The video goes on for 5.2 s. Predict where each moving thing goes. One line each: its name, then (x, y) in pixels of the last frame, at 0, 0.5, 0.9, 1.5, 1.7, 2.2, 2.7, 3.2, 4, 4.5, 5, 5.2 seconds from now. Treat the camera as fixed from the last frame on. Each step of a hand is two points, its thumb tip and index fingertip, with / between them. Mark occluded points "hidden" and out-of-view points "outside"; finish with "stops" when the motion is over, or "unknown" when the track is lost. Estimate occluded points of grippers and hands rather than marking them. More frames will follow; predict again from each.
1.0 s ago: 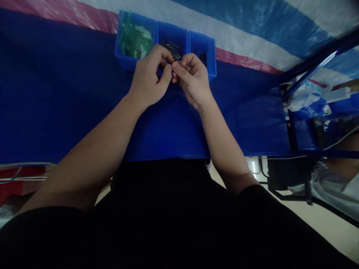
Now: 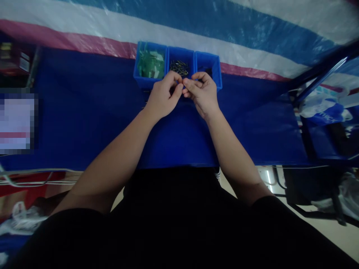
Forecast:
left hand: (181, 86)/(182, 83) (181, 86)/(181, 84) (176, 78)/(175, 84) (178, 78)/(176, 86) (176, 76)/(175, 85) (178, 77)/(173, 88) (179, 79)/(175, 89) (180, 80)/(178, 88) (180, 81)/(176, 89) (178, 78)/(174, 90) stops
right hand: (183, 77)/(191, 78) (185, 77)/(190, 77) (180, 81)/(183, 79) (183, 77)/(183, 82) (181, 80)/(182, 82) (180, 82)/(181, 81) (183, 78)/(181, 86) (182, 77)/(182, 91) (185, 78)/(184, 94) (182, 84)/(180, 87) (180, 85)/(179, 78) (181, 84)/(180, 86)

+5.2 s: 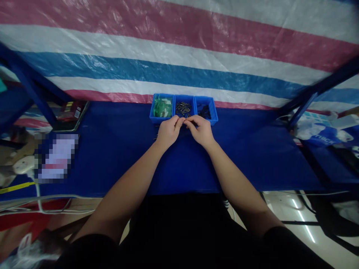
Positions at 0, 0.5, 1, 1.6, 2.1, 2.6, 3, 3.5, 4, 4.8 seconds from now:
left hand: (183, 119)/(179, 127) (183, 120)/(182, 124) (183, 120)/(178, 128) (184, 123)/(184, 121) (183, 121)/(182, 126) stops
right hand: (185, 122)/(184, 123) (186, 121)/(183, 122) (185, 123)/(182, 121) (186, 118)/(186, 119) (187, 117)/(186, 129) (187, 118)/(186, 128) (189, 116)/(187, 130) (187, 118)/(188, 124) (184, 121)/(184, 120) (183, 123)/(182, 121)

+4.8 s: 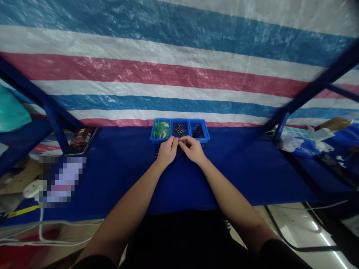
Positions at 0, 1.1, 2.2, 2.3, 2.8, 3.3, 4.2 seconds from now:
right hand: (179, 142)/(178, 141) (180, 141)/(181, 147) (179, 143)/(179, 140) (179, 143)/(179, 142) (181, 140)/(181, 147) (180, 143)/(179, 140) (179, 144)/(177, 140)

